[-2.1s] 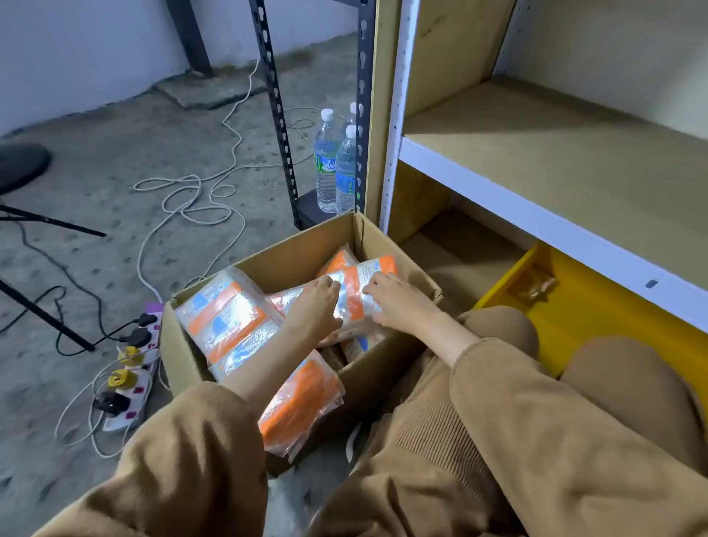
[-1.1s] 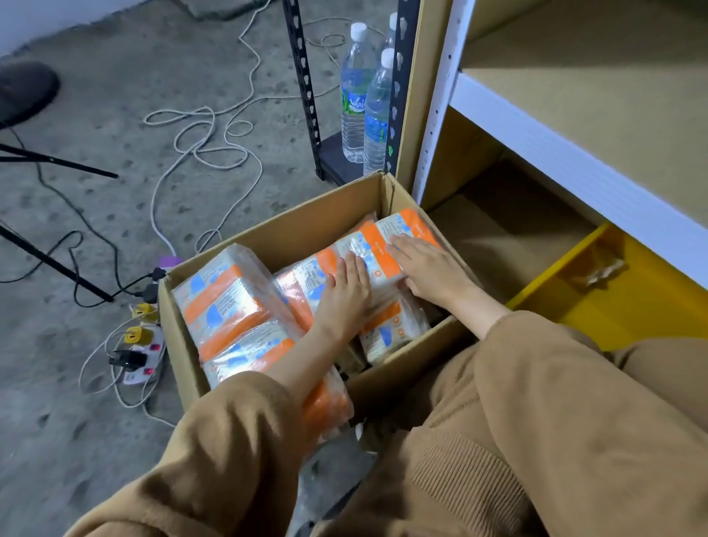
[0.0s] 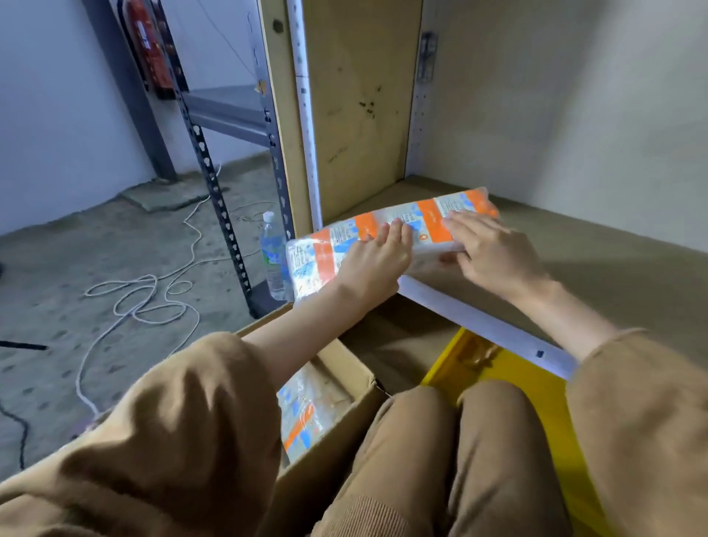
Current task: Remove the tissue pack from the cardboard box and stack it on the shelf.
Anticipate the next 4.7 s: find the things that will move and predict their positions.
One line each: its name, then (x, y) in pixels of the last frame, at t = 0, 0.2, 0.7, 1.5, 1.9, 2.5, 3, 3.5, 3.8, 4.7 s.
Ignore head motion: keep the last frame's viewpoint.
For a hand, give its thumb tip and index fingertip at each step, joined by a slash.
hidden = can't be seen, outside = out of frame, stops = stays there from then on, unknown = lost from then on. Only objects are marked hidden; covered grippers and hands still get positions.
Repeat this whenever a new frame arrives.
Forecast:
large orange and white tissue pack: (393, 238) (432, 233) (438, 250) (408, 209) (395, 198) (392, 189) (394, 184) (392, 192) stops
left hand: (391, 256)/(409, 207) (435, 251)/(457, 204) (452, 252)/(461, 223) (409, 220)/(398, 196) (408, 207)/(391, 195) (395, 206)/(382, 182) (401, 204)/(384, 175) (386, 233)/(381, 219) (351, 307)/(348, 297) (293, 383)/(296, 363)
right hand: (469, 265)/(455, 234) (514, 275)/(501, 237) (493, 259)/(492, 227) (443, 254)/(454, 252) (432, 241)/(448, 228) (434, 238)/(447, 227) (434, 239)/(447, 228) (418, 263)/(420, 268) (375, 311)/(371, 299) (323, 375)/(323, 367)

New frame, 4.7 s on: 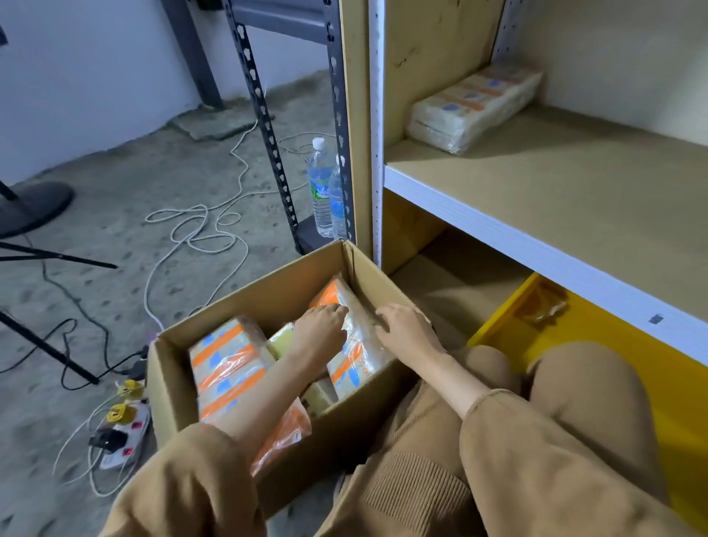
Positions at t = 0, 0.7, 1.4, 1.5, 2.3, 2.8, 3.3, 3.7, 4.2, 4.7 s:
large orange and white tissue pack: (352, 338) (349, 345) (336, 314) (336, 298) (557, 159) (564, 166) (556, 161) (555, 156) (547, 50) (477, 75)
left hand: (343, 322)/(346, 302) (333, 329)/(364, 309) (318, 310)/(339, 278) (293, 325)/(315, 286) (556, 139)/(558, 91) (575, 138)/(574, 102) (563, 132)/(551, 111) (543, 166)/(557, 107) (563, 34)/(541, 19) (500, 75)/(480, 47)
right hand: (377, 317)/(376, 309) (341, 339)/(360, 323) (338, 311)/(346, 305) (341, 300)/(347, 291) (613, 145)/(597, 111) (630, 135)/(625, 116) (565, 213)/(567, 210) (533, 205)/(557, 184) (512, 172)/(541, 158) (508, 170)/(535, 155)

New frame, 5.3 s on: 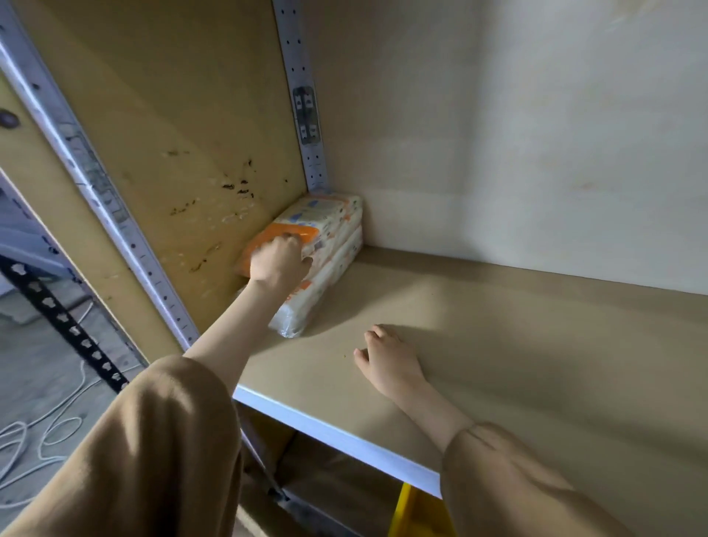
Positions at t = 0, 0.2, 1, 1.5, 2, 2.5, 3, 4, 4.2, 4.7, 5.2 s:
large orange and white tissue pack: outside outside outside outside outside outside outside outside outside (401, 386) (398, 335)
left hand: (307, 257)/(292, 245) (294, 301)/(288, 281) outside outside outside outside outside outside (157, 506)/(147, 432) (375, 348)/(361, 312) (388, 315)/(363, 300)
right hand: (358, 344)/(366, 330) (347, 370)/(351, 384) outside outside outside outside outside outside (216, 464)/(200, 436) (429, 329)/(402, 300) (439, 309)/(427, 280)

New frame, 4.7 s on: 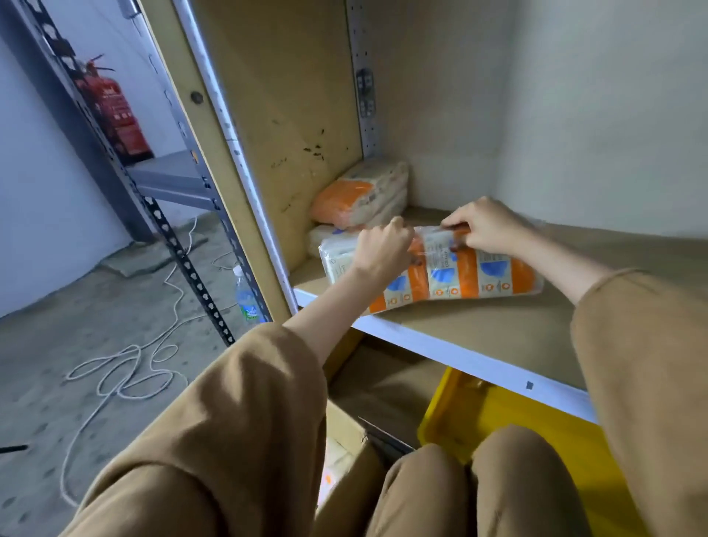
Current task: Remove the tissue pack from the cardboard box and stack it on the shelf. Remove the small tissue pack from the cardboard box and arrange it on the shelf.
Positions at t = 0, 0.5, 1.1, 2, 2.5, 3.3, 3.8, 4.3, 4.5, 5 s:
large orange and white tissue pack: (431, 266) (431, 253) (435, 254) (377, 144) (353, 163) (352, 172) stops
small pink tissue pack: (333, 467) (333, 467) (333, 467) (333, 467) (333, 467) (333, 467) (333, 467) (333, 467) (319, 463) (329, 466)
left hand: (415, 252)/(406, 231) (426, 243)/(407, 235) (412, 285)/(400, 245) (359, 151)/(349, 137) (360, 185)/(340, 154) (331, 221)/(332, 214) (264, 405)/(260, 405) (211, 485)/(218, 461) (211, 510)/(206, 483) outside/(212, 532)
right hand: (454, 241)/(437, 224) (466, 237)/(458, 218) (432, 311)/(438, 293) (399, 277)/(417, 260) (404, 272)/(416, 258) (384, 304)/(383, 310) (318, 398)/(315, 388) (297, 434)/(297, 429) (301, 444)/(306, 433) (309, 463)/(321, 447)

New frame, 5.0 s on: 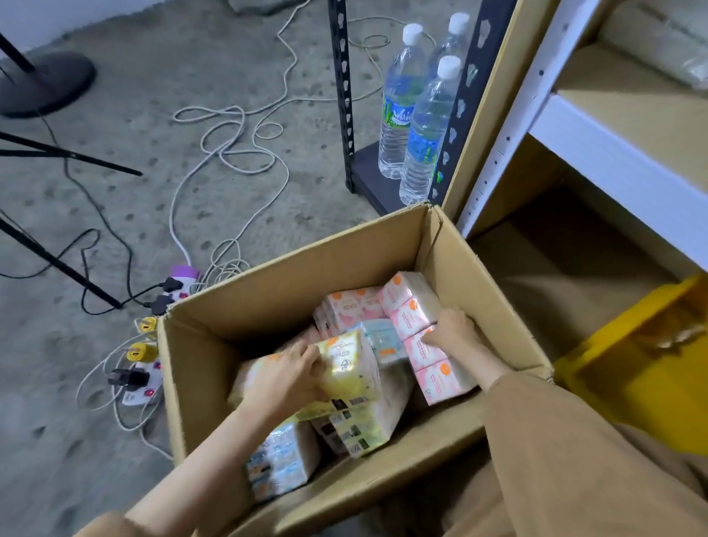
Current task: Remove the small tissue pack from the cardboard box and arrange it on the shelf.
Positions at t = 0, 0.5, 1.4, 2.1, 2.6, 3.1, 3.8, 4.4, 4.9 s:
small yellow tissue pack: (308, 379) (306, 380) (320, 382) (306, 366) (390, 279) hidden outside outside outside
small pink tissue pack: (427, 338) (424, 336) (413, 336) (422, 314) outside hidden outside outside outside
left hand: (325, 394)/(311, 359) (327, 387)/(320, 334) (341, 391)/(344, 344) (335, 386)/(338, 331) (444, 330)/(446, 210) outside outside outside outside
right hand: (423, 338)/(438, 325) (431, 341)/(436, 339) (395, 330)/(425, 307) (405, 316)/(422, 281) outside unknown

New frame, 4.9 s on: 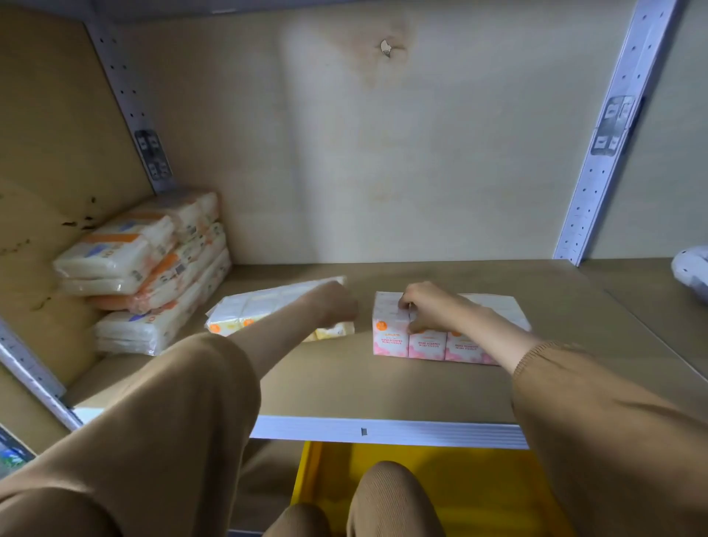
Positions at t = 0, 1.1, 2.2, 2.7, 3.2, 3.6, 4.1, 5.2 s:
small yellow tissue pack: (281, 311) (275, 319) (268, 321) (265, 303) (304, 290) (287, 325) (287, 319) (277, 259)
small pink tissue pack: (450, 328) (452, 328) (450, 328) (451, 326) (451, 328) (451, 328) (446, 323) (375, 256)
left hand: (332, 305)/(341, 307) (222, 339)/(205, 334) (336, 323)/(349, 321) (329, 286)/(336, 288) (258, 262)/(246, 249) (233, 342)/(207, 318) (290, 333)/(290, 301) (275, 274)/(277, 250)
right hand: (409, 325)/(404, 310) (412, 327)/(412, 312) (413, 325)/(404, 304) (413, 324)/(401, 303) (413, 327)/(407, 310) (414, 328)/(407, 309) (419, 328)/(418, 304) (362, 258)/(358, 243)

